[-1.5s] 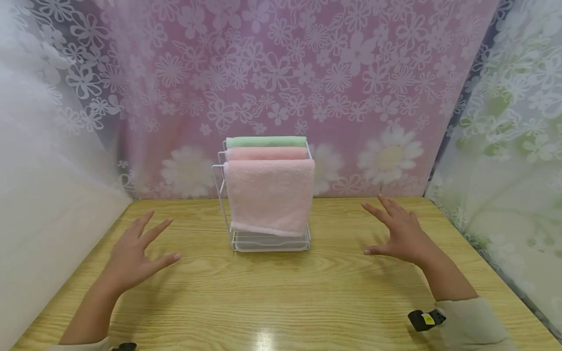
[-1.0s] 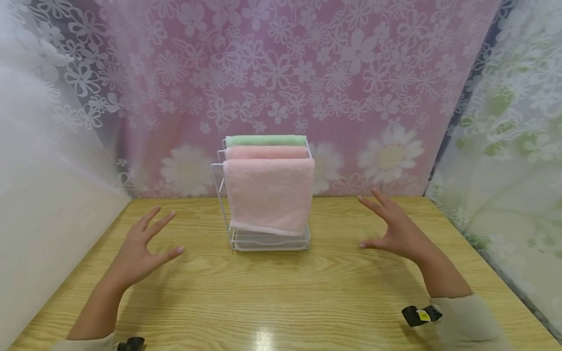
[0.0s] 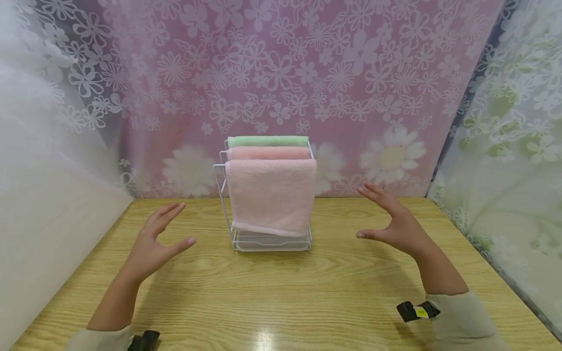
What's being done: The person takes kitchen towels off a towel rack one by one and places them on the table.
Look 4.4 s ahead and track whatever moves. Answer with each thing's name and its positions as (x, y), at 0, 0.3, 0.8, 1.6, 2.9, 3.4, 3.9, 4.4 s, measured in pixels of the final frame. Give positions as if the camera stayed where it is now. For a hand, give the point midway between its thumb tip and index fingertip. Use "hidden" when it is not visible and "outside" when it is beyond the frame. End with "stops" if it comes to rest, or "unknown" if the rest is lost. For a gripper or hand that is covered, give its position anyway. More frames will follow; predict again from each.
left hand: (196, 221) (200, 219) (206, 216) (213, 205) (224, 177) (227, 169) stops
right hand: (363, 213) (363, 209) (359, 205) (351, 197) (335, 182) (325, 173) (311, 164) (298, 160)

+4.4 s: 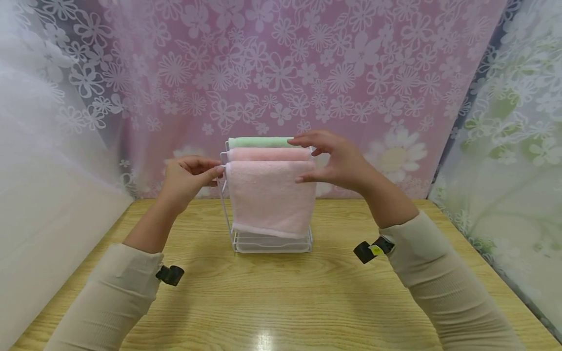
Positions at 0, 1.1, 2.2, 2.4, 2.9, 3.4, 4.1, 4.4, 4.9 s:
right hand: (299, 162) (282, 166) (279, 167) (279, 163) (284, 153) (289, 155) (293, 164) (294, 172) (294, 183)

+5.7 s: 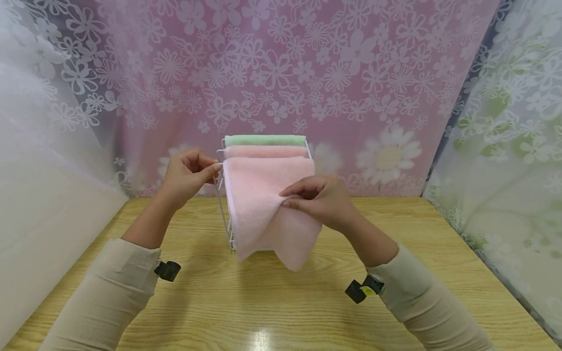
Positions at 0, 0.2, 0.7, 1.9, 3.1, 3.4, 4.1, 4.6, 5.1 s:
light pink towel: (274, 210) (274, 211) (275, 215) (284, 242) (316, 230) (327, 226) (344, 229) (350, 232) (354, 231)
right hand: (289, 199) (291, 203) (292, 209) (301, 213) (333, 199) (344, 196) (362, 197) (367, 201) (365, 201)

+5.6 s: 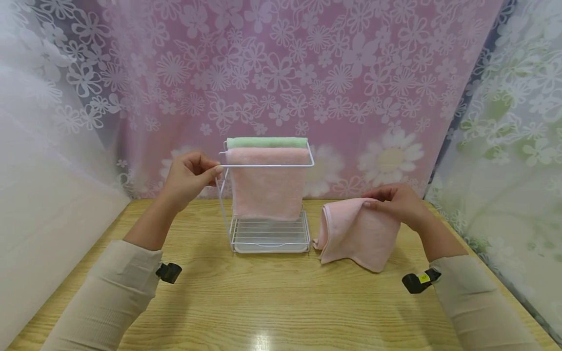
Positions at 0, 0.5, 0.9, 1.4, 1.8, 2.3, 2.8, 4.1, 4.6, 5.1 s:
right hand: (367, 200) (364, 200) (362, 193) (358, 190) (357, 191) (361, 192) (364, 197) (364, 190) (360, 186) (355, 183)

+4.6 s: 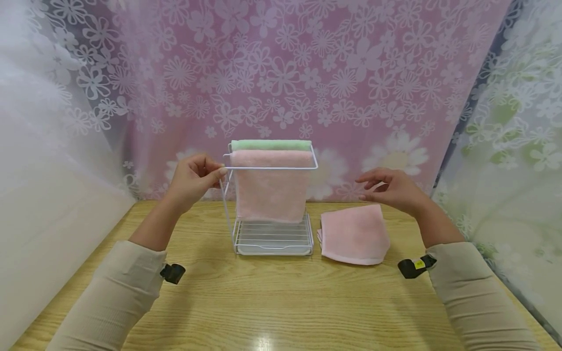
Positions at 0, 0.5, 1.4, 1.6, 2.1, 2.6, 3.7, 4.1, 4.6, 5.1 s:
right hand: (363, 189) (359, 186) (345, 179) (341, 176) (332, 166) (321, 161) (292, 156) (285, 154) (279, 156) (279, 158)

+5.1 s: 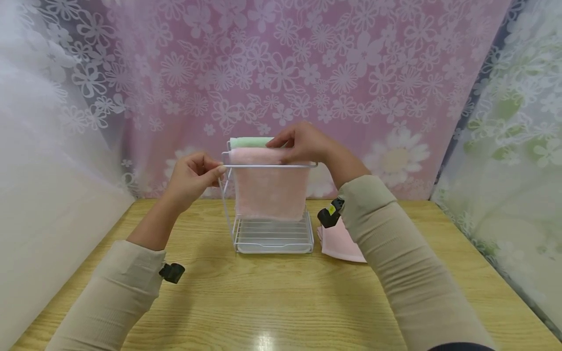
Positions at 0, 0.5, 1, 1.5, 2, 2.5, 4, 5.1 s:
peach-pink towel: (270, 183) (270, 184) (271, 184) (270, 175) (271, 170) (271, 168) (278, 166) (282, 167)
right hand: (278, 155) (277, 157) (279, 151) (281, 140) (283, 134) (283, 134) (298, 145) (308, 158)

